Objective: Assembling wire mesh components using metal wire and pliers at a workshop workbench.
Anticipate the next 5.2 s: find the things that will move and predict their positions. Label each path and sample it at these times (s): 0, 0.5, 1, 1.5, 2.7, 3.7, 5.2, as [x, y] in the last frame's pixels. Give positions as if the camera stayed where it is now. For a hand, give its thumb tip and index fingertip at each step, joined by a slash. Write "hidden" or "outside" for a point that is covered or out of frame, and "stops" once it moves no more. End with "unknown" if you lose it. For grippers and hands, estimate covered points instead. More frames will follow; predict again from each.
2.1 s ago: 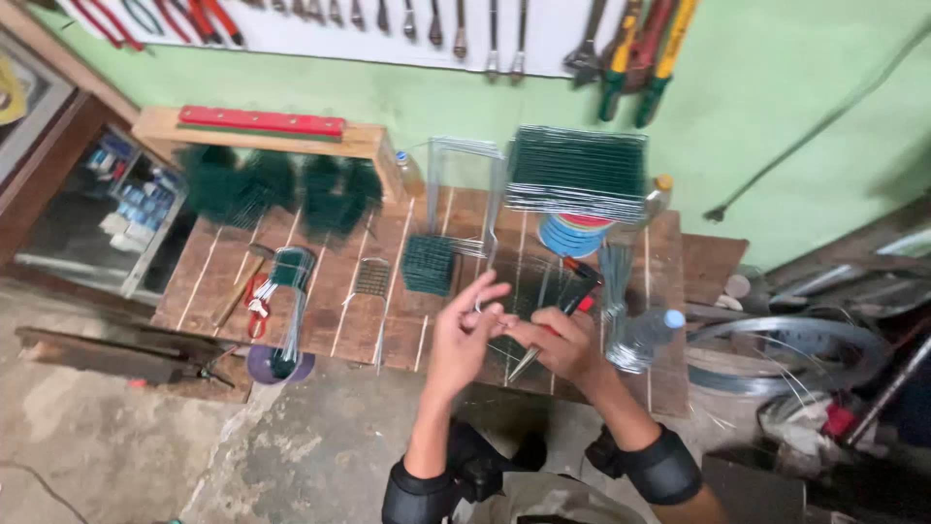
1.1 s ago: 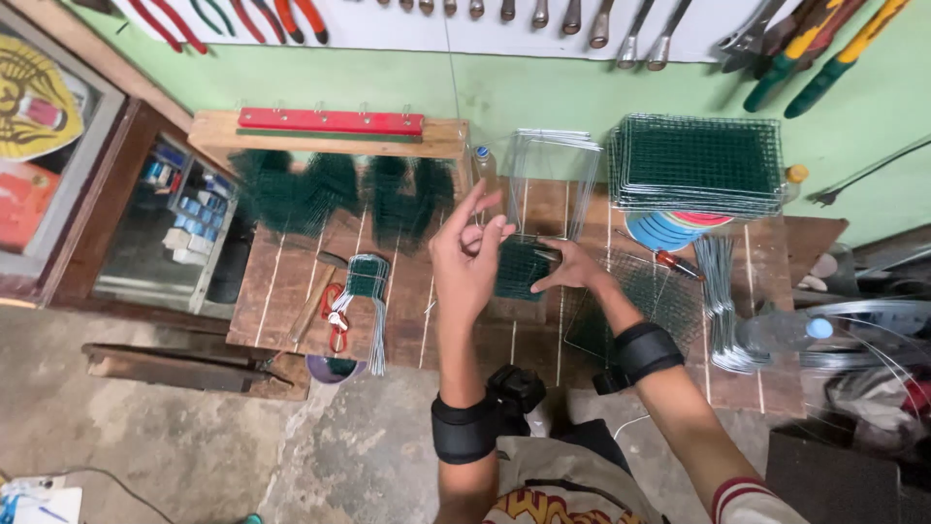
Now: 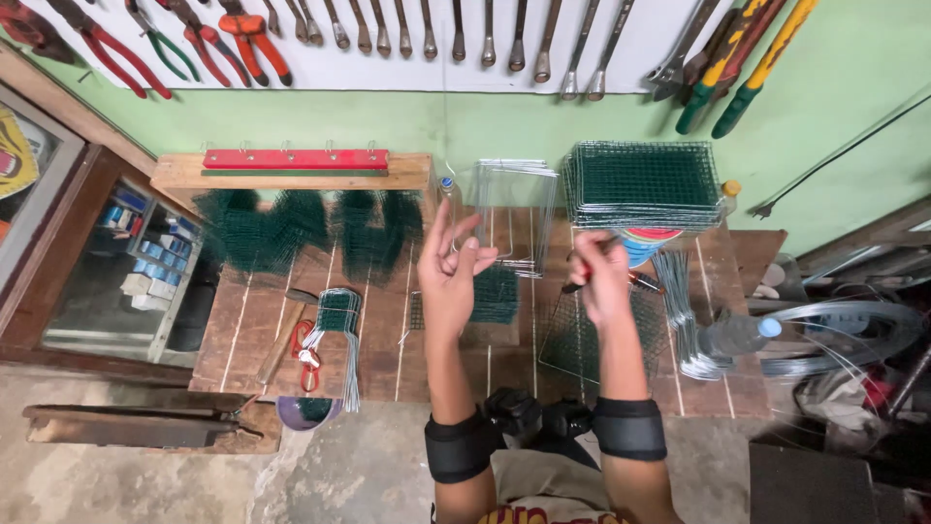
red and black handled pliers: [580, 272] [654, 285] [711, 291] [744, 289] [709, 291] [716, 295] [631, 291]
long bent metal wire: [457, 218] [563, 235] [615, 237] [611, 245] [606, 250] [589, 234] [559, 228]
small square of green wire mesh: [585, 230] [647, 234] [671, 257] [726, 242] hidden hidden [544, 263]
left hand: [471, 242]/[445, 203] [564, 274]/[553, 233] [614, 287]/[584, 228] [613, 285]/[622, 255] [584, 280]/[581, 249] [590, 280]/[589, 244] [569, 285]/[553, 232]
right hand: [580, 241]/[583, 243] [631, 264]/[633, 265] [679, 301]/[671, 269] [691, 276]/[741, 240] [668, 293]/[719, 219] [703, 269]/[706, 257] [623, 262]/[606, 273]

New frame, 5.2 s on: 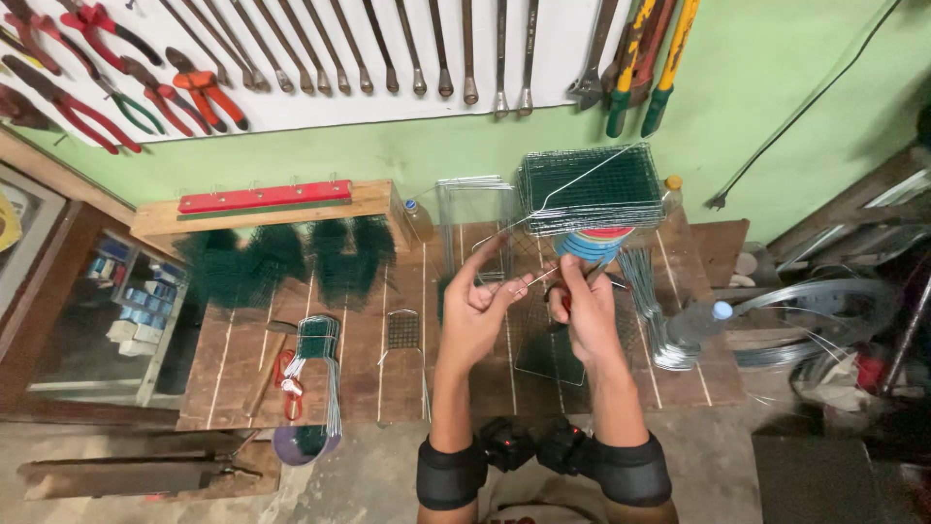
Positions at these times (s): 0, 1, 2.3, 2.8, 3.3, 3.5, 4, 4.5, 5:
red and black handled pliers: [576, 285] [585, 273] [584, 279] [594, 287] [597, 297] [593, 293] [589, 302] [582, 295] [580, 296]
long bent metal wire: [502, 233] [500, 221] [501, 222] [510, 224] [514, 226] [513, 227] [512, 234] [513, 237] [519, 241]
left hand: [514, 284]/[496, 238] [516, 270]/[494, 232] [514, 284]/[480, 229] [521, 288]/[489, 230] [519, 292]/[489, 235] [516, 294]/[487, 237] [511, 301]/[486, 241] stops
right hand: [565, 260]/[552, 271] [559, 266]/[549, 260] [553, 281]/[549, 260] [564, 282]/[555, 270] [566, 294]/[554, 277] [560, 294]/[552, 277] [558, 299]/[548, 287] [552, 299]/[543, 287] [566, 302]/[548, 288]

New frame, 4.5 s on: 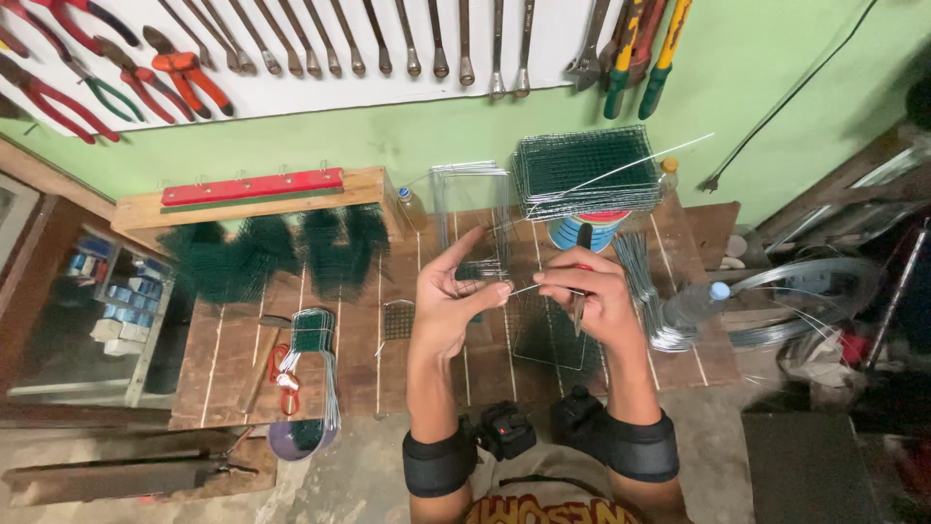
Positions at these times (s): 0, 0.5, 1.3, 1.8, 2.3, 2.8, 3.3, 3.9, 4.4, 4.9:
red and black handled pliers: [580, 279] [579, 281] [578, 284] [583, 282] [580, 288] [563, 280] [556, 275] [528, 281] stops
long bent metal wire: [509, 223] [515, 226] [512, 229] [513, 229] [503, 216] [495, 221] [484, 220] [457, 219] [458, 220] [470, 219]
small square of green wire mesh: [483, 263] [489, 263] [488, 265] [487, 265] [478, 267] [472, 270] [470, 271] [455, 266] stops
left hand: [504, 291]/[481, 232] [509, 290]/[487, 236] [507, 292]/[484, 239] [511, 296]/[489, 239] [505, 288]/[470, 230] [500, 290]/[475, 241] [501, 294]/[478, 244] [479, 289]/[454, 240] [483, 295]/[456, 244] [488, 295]/[463, 248]
right hand: [550, 285]/[541, 273] [564, 287]/[545, 274] [544, 283]/[544, 276] [558, 285]/[548, 277] [541, 281]/[542, 272] [537, 277]/[536, 272] [538, 274]/[535, 268] [533, 282]/[517, 272] [531, 284]/[522, 279] [528, 283]/[525, 273]

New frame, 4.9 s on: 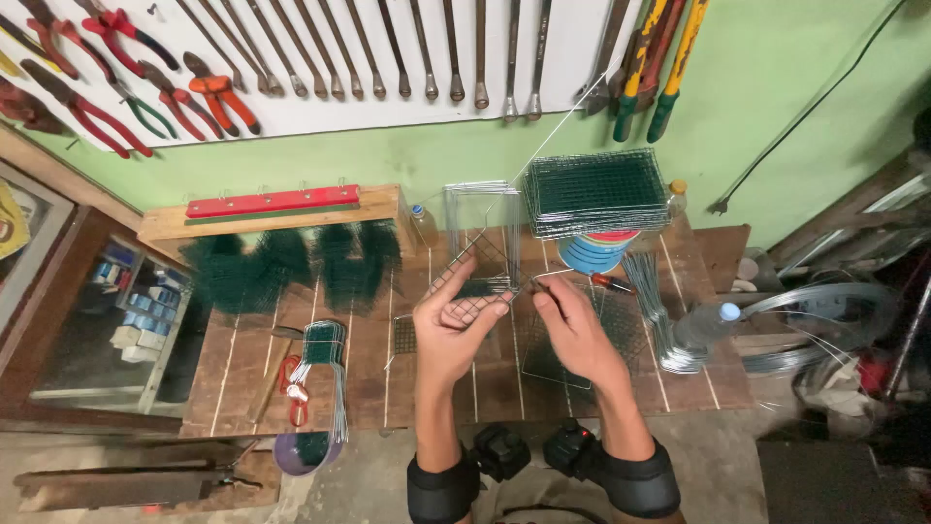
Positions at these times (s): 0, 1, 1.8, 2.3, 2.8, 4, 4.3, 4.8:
red and black handled pliers: [541, 293] [571, 271] [548, 299] [543, 302] [545, 303] [547, 299] [552, 303] [552, 306]
long bent metal wire: [482, 233] [511, 245] [480, 236] [504, 252] [522, 251] [493, 233] [524, 249] [524, 252]
small square of green wire mesh: [471, 281] [490, 289] [470, 284] [485, 291] [491, 289] [483, 283] [495, 290] [496, 291]
left hand: [498, 306]/[474, 260] [500, 313]/[499, 264] [499, 291]/[479, 270] [507, 295]/[495, 281] [511, 297]/[503, 284] [506, 303]/[487, 265] [516, 301]/[505, 281] [517, 304]/[505, 285]
right hand: [537, 296]/[534, 287] [543, 300]/[553, 278] [545, 289]/[540, 297] [545, 286]/[538, 309] [557, 282]/[536, 305] [553, 289]/[548, 310] stops

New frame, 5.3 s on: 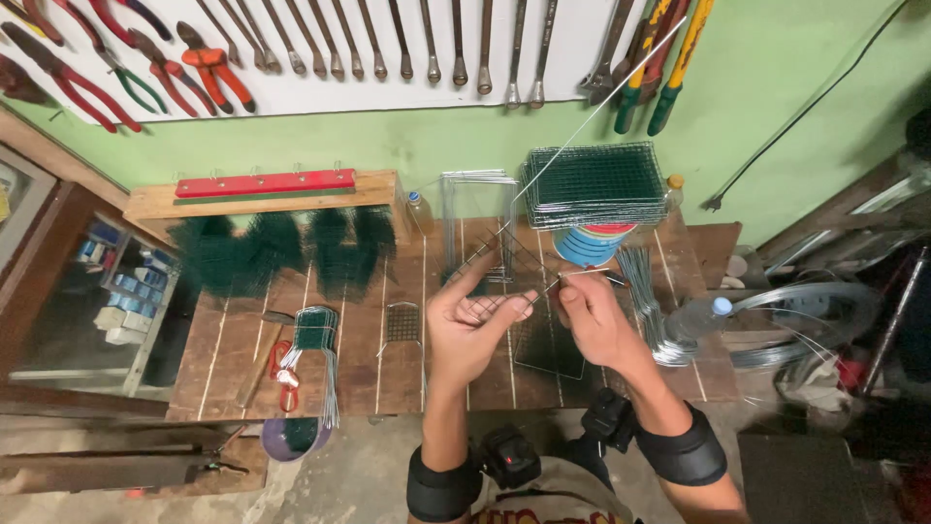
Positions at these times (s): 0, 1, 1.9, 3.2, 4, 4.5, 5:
red and black handled pliers: [561, 295] [583, 270] [583, 260] [630, 267] [642, 261] [670, 275] [685, 268]
long bent metal wire: [503, 227] [507, 232] [501, 231] [523, 263] [534, 272] [552, 293] [566, 306]
small square of green wire mesh: [495, 277] [502, 283] [494, 283] [504, 280] [557, 279] [577, 286] [590, 296]
left hand: [518, 301]/[498, 250] [519, 311]/[499, 251] [515, 312]/[491, 255] [522, 291]/[505, 253] [580, 280]/[571, 258] [607, 293]/[599, 263] [612, 309]/[616, 281]
right hand: [564, 289]/[570, 309] [560, 315]/[568, 281] [559, 286]/[568, 252] [609, 254]/[604, 260] [621, 253]/[609, 251] [662, 246]/[647, 256] [673, 244]/[663, 258]

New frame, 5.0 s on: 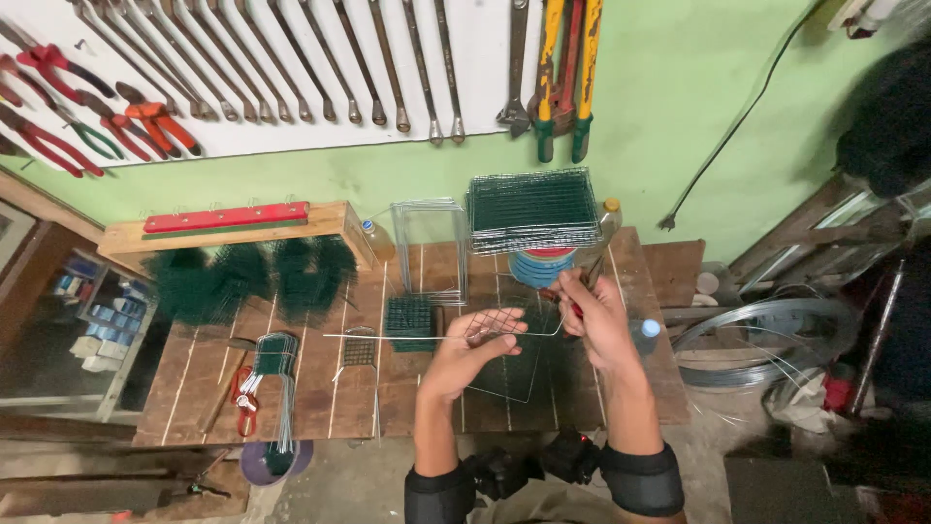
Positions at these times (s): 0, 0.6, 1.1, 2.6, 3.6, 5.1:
red and black handled pliers: [580, 298] [575, 303] [589, 292] [572, 295] [559, 287] [571, 307]
long bent metal wire: [468, 336] [466, 334] [474, 307] [462, 298] [454, 309] [456, 313]
small square of green wire mesh: [493, 326] [494, 321] [500, 310] [487, 301] [482, 306] [480, 306]
left hand: [513, 339]/[520, 311] [524, 329]/[522, 295] [529, 315]/[524, 305] [481, 296]/[487, 279] [499, 297]/[492, 278] [505, 295]/[483, 270]
right hand: [567, 276]/[561, 289] [573, 276]/[559, 278] [576, 274]/[573, 272] [559, 271]/[557, 266] [530, 288]/[534, 260] [536, 306]/[538, 283]

